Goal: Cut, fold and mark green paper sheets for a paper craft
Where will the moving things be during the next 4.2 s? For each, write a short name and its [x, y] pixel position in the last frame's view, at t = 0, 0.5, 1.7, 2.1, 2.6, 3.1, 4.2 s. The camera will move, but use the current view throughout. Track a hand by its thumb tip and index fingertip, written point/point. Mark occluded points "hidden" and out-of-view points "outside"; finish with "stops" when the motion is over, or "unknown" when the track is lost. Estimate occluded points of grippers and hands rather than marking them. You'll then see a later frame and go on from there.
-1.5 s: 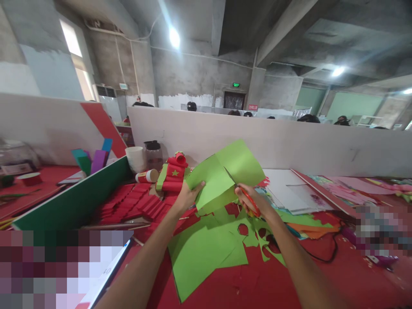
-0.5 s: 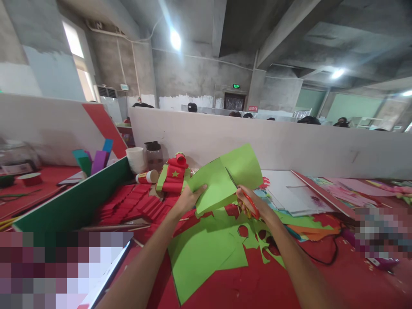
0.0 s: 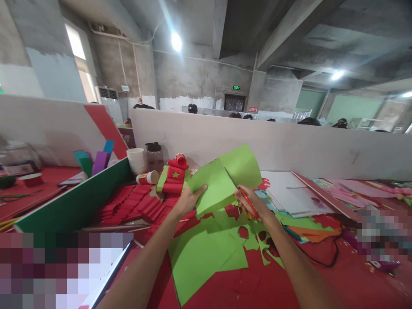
green paper squares: [213, 185] [213, 187] [215, 189] [216, 190] [216, 191] [217, 192] [219, 197]
green sheet with cut-out holes: [243, 168] [241, 169] [242, 171] [239, 172] [239, 172] [243, 173] [251, 176]
left hand: [207, 186]/[204, 177] [208, 187]/[206, 181] [211, 189]/[209, 183] [211, 190]/[209, 182] [212, 191]/[210, 184] [212, 194]/[211, 186] [214, 197]/[215, 192]

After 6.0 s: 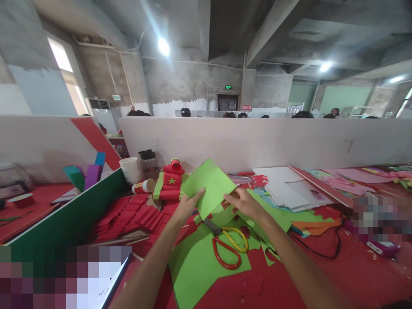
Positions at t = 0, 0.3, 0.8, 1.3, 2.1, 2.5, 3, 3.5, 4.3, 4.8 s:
green paper squares: [210, 186] [217, 192] [223, 190] [222, 194] [221, 196] [220, 195] [220, 194] [220, 194] [220, 194] [220, 204]
left hand: [204, 189]/[202, 184] [210, 193]/[209, 190] [207, 192]/[204, 192] [209, 194]/[205, 196] [209, 194]/[206, 194] [208, 195]/[205, 196] [207, 193]/[204, 196] [207, 194]/[204, 196] [208, 192]/[203, 196] [213, 197]/[210, 195]
right hand: [223, 197]/[223, 197] [230, 190]/[229, 190] [237, 187]/[240, 190] [236, 190]/[239, 191] [238, 187]/[238, 184] [239, 185]/[237, 180] [239, 185]/[234, 183] [239, 187]/[234, 183] [237, 185]/[236, 184] [225, 203]/[223, 200]

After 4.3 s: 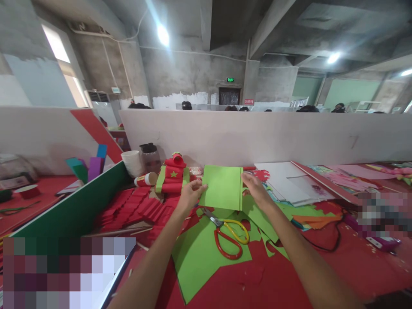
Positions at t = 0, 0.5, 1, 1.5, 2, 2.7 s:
green paper squares: [221, 187] [222, 197] [222, 196] [249, 167] [249, 182] hidden
left hand: [210, 185]/[205, 189] [215, 190]/[212, 188] [217, 197]/[215, 190] [224, 219]/[218, 211] [225, 219]/[222, 210] [221, 206]/[220, 203]
right hand: [239, 179]/[237, 178] [227, 197]/[225, 193] unknown

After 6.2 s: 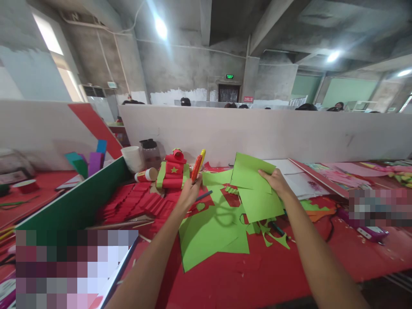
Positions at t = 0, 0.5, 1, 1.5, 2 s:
red and yellow scissors: [197, 169] [199, 170] [198, 168] [207, 180] [211, 191]
green paper squares: [252, 173] [261, 165] [271, 156] [279, 171] [249, 167]
green sheet with cut-out holes: [260, 203] [261, 199] [263, 184] [259, 198] [251, 206]
left hand: [203, 175]/[203, 187] [204, 176]/[206, 189] [204, 175]/[210, 183] [202, 188]/[201, 189] [198, 200]/[201, 195]
right hand: [259, 173]/[265, 174] [266, 167]/[264, 166] [268, 166]/[263, 164] [269, 171]/[262, 171] [255, 169]/[252, 165]

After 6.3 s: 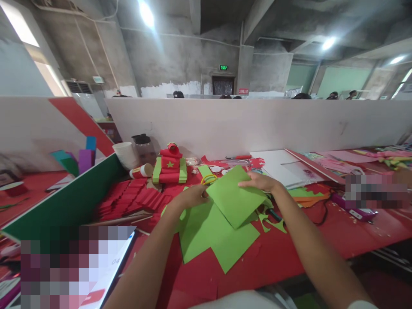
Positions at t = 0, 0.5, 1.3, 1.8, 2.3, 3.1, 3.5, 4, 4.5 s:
green paper squares: [236, 195] [228, 175] [219, 182] [215, 180] [219, 180] [216, 186] [210, 194] stops
right hand: [238, 186]/[235, 184] [234, 171]/[233, 173] [232, 177]/[233, 173] [233, 173]/[233, 172] [238, 171]/[233, 168] [233, 177]/[230, 171] [262, 179]/[260, 175] [282, 201]/[277, 189] [279, 198]/[277, 190]

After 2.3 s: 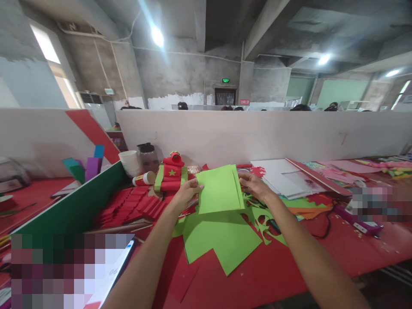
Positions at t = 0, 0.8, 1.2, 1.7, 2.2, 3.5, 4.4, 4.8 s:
green paper squares: [220, 189] [217, 195] [211, 203] stops
green paper offcut: [298, 203] [298, 203] [298, 203] [298, 203] [298, 203] [298, 203] [289, 195] [281, 186]
left hand: [208, 186]/[203, 187] [206, 187]/[198, 190] [202, 194]/[201, 194] stops
right hand: [238, 181]/[234, 177] [234, 186]/[231, 180] [262, 189]/[261, 184] [284, 211]/[278, 199] [281, 209]/[278, 200] [283, 205]/[277, 197] [286, 199]/[286, 202] [286, 181]/[287, 184]

